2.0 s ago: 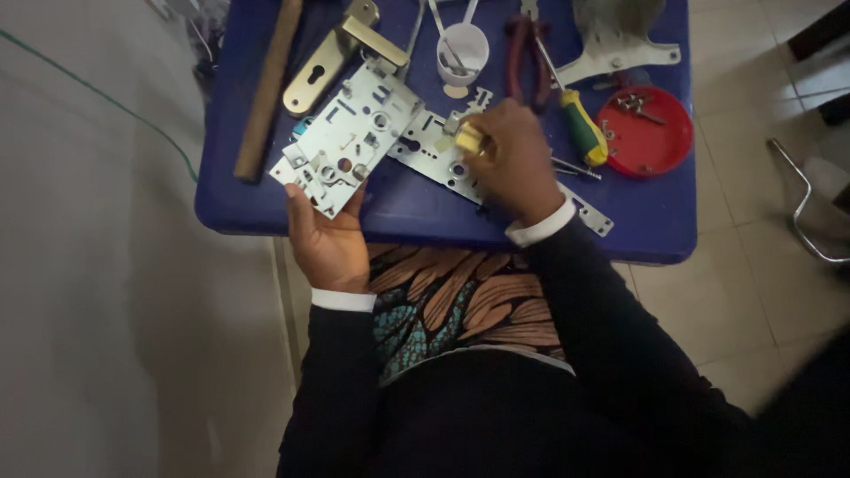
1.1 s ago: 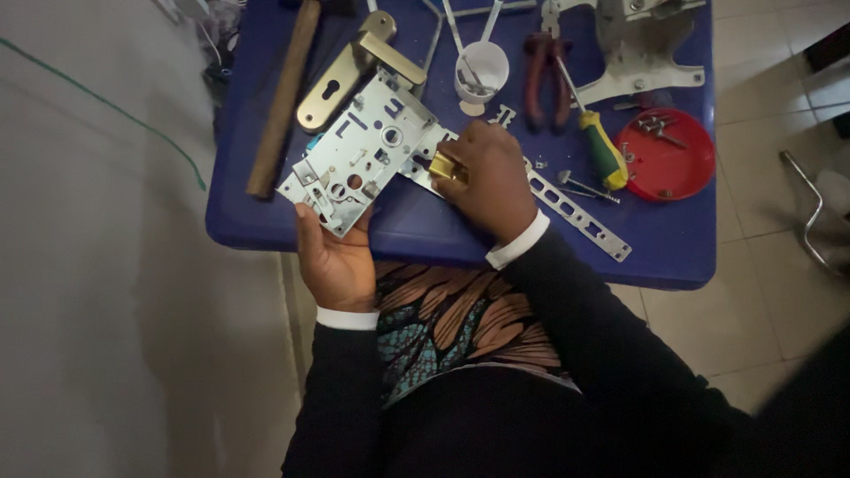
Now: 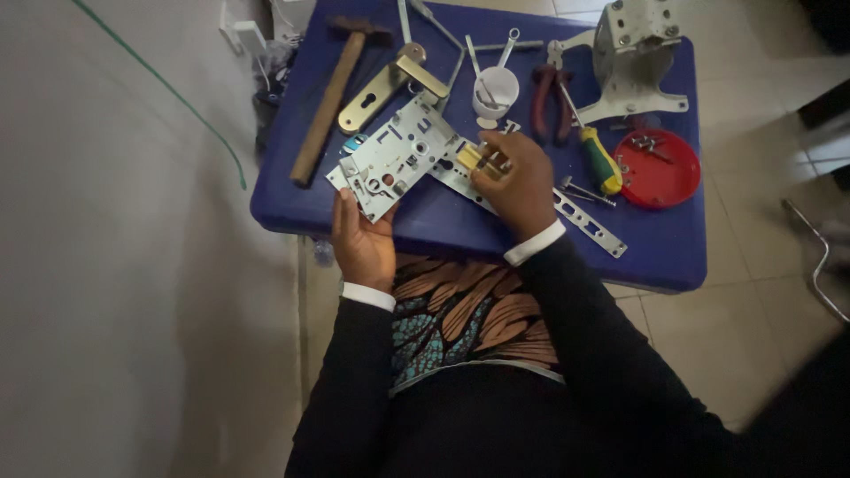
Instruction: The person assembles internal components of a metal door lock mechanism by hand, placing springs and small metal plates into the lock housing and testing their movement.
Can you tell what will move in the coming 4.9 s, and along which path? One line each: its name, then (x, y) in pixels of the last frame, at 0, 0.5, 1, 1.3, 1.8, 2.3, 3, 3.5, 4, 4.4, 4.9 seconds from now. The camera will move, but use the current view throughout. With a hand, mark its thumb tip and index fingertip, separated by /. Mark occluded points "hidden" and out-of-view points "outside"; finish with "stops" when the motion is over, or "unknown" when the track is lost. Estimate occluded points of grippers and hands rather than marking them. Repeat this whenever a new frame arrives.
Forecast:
silver lock housing: (392, 157) (393, 163) (389, 169) (399, 163) (398, 162) (399, 163) (401, 162) (399, 163) (409, 164) (421, 183) (424, 186)
brass lock cylinder: (477, 159) (467, 142) (436, 131) (529, 124) (540, 146) (538, 150) hidden hidden (543, 155) stops
silver three-prong deadbolt plate: (509, 129) (509, 129) (509, 129) (509, 129) (509, 129) (509, 129) (509, 129) (498, 156) (500, 158) (447, 189) (446, 194)
left hand: (340, 193)/(354, 166) (343, 195)/(359, 172) (344, 194)/(361, 171) (346, 193)/(362, 172) (344, 194)/(360, 170) (345, 193)/(358, 168) (347, 192)/(362, 168) (345, 192)/(362, 167) (352, 187)/(370, 167) (364, 185)/(389, 175) (368, 185)/(392, 175)
right hand: (471, 169)/(479, 130) (473, 161)/(468, 136) (442, 145)/(434, 119) (530, 133)/(532, 112) (537, 155)/(538, 139) (536, 153)/(537, 137) (513, 168)/(508, 151) (506, 173)/(512, 157) (517, 175)/(519, 156) (459, 212)/(460, 193) (458, 214)/(459, 196)

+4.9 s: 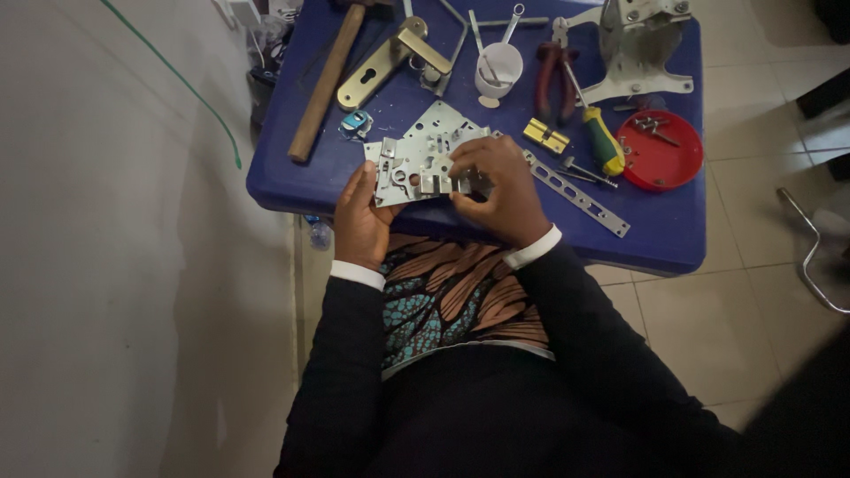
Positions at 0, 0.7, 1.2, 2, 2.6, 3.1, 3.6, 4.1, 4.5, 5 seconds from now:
silver three-prong deadbolt plate: (445, 173) (441, 171) (475, 140) (461, 162) (489, 134) (481, 136) (440, 140) (429, 142) (421, 146) (415, 155)
right hand: (456, 196)/(457, 177) (447, 196)/(458, 168) (486, 161)/(498, 147) (466, 183)/(480, 164) (506, 154)/(512, 113) (473, 149)/(483, 115) (431, 153)/(416, 122) (424, 147)/(403, 118) (407, 150)/(388, 122) (412, 162)/(395, 140)

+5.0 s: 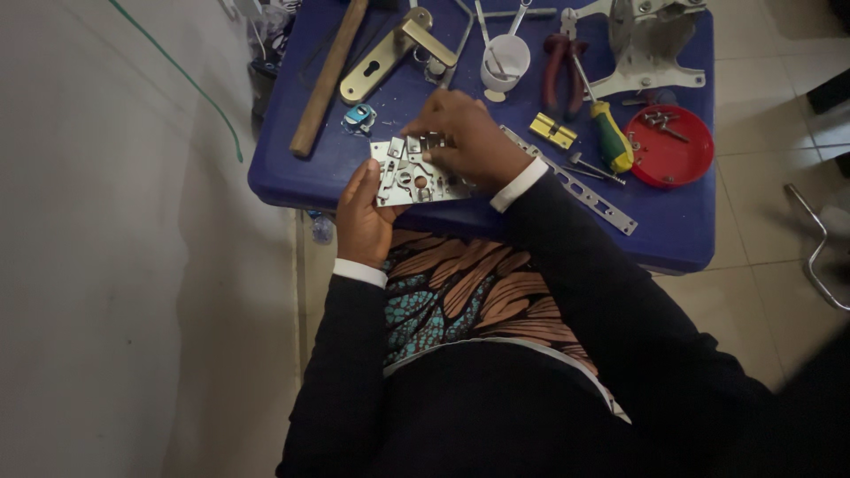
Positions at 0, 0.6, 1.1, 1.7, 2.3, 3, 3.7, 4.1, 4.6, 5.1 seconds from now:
silver lock housing: (430, 173) (432, 171) (442, 176) (445, 178) (445, 179) (441, 184) (444, 186) (443, 187) (437, 182) (433, 183)
silver three-prong deadbolt plate: (424, 151) (432, 151) (436, 161) (438, 162) (439, 162) (438, 168) (440, 168) (440, 169) (435, 167) (430, 165)
left hand: (368, 160)/(398, 152) (367, 161)/(393, 150) (391, 172)/(397, 154) (407, 188)/(396, 150) (399, 166)/(403, 153) stops
right hand: (421, 158)/(404, 136) (453, 150)/(451, 112) (488, 172)/(493, 124) (486, 176)/(490, 135) (483, 179)/(488, 138) (491, 184)/(490, 141) (490, 186)/(491, 140) (466, 202)/(486, 145) (435, 214)/(428, 221) (425, 211)/(425, 199)

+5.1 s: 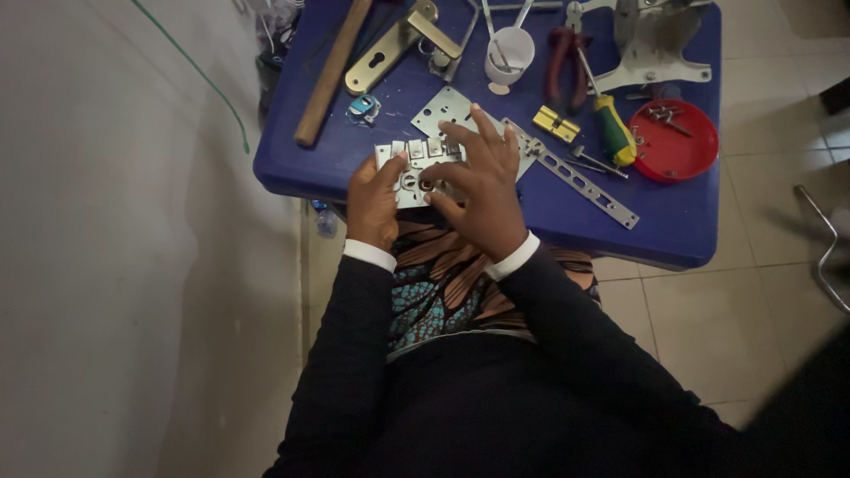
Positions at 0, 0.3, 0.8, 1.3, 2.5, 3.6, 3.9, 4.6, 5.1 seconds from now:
silver three-prong deadbolt plate: (433, 154) (431, 155) (430, 151) (428, 150) (428, 149) (423, 148) (418, 148) stops
right hand: (427, 198)/(427, 187) (422, 188)/(420, 186) (424, 187)/(424, 181) (416, 194)/(428, 185) (416, 188)/(419, 178) (422, 182)/(419, 178) (426, 172)/(419, 177) (419, 165)/(419, 153) (422, 169)/(422, 157)

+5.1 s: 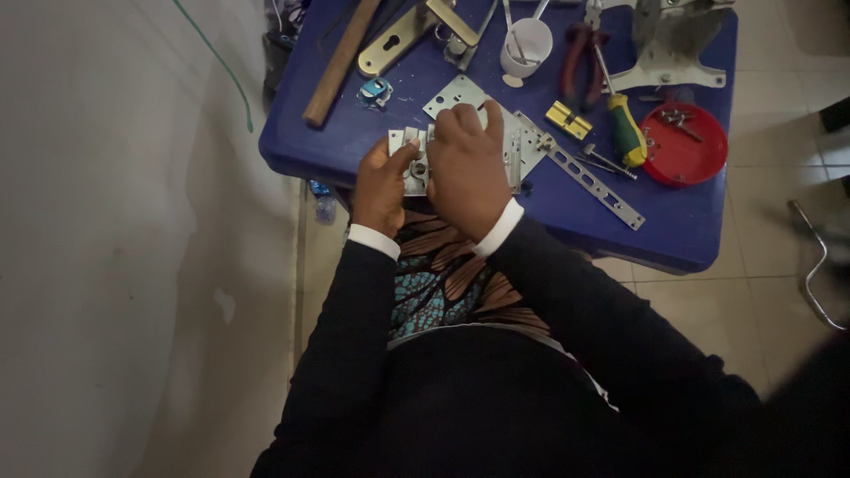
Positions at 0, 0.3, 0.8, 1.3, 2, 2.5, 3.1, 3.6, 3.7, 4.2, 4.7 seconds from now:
silver lock housing: (453, 162) (449, 160) (452, 160) (447, 159) (445, 159) stops
left hand: (414, 142)/(420, 140) (409, 141)/(414, 136) (410, 143)/(416, 135) (406, 141)/(411, 136) (404, 140)/(408, 131) stops
right hand: (436, 161)/(437, 148) (427, 157)/(428, 161) (419, 160)/(415, 155) (424, 184)/(428, 166) (416, 160)/(414, 157) (416, 169)/(426, 161) (422, 168)/(423, 163) (416, 173)/(412, 164) (413, 177)/(412, 173) (423, 169)/(415, 161) (421, 181)/(408, 167)

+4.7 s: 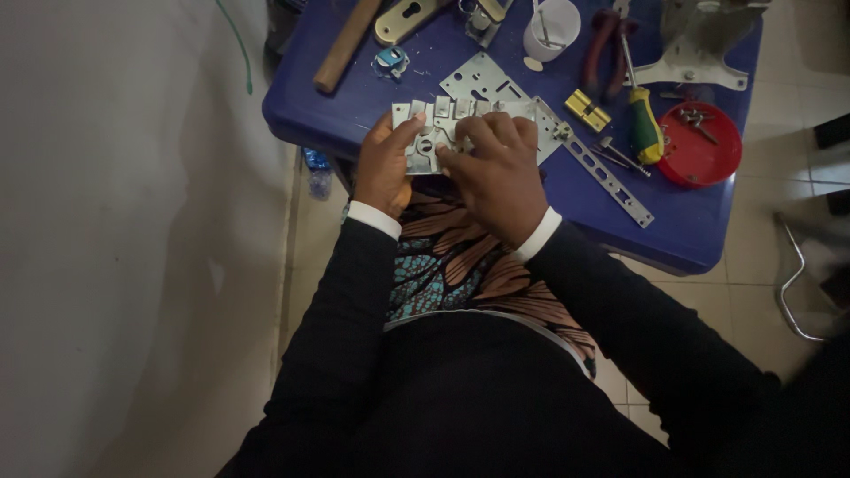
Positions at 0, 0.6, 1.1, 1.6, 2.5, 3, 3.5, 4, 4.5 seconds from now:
silver lock housing: (462, 137) (465, 140) (483, 145) (500, 144) (501, 148) (506, 149) stops
silver three-prong deadbolt plate: (460, 114) (463, 122) (481, 128) (496, 130) (498, 133) (501, 134) stops
left hand: (419, 118)/(424, 109) (418, 120)/(425, 110) (437, 132)/(440, 120) (479, 164)/(458, 124) (478, 164)/(464, 132) (478, 166)/(466, 138) stops
right hand: (440, 163)/(429, 146) (470, 168)/(476, 167) (525, 134)/(560, 97) (545, 145)/(574, 104) (547, 149)/(579, 109) (551, 150)/(582, 113) (549, 152)/(582, 115) (549, 152)/(582, 112) (553, 146)/(588, 104)

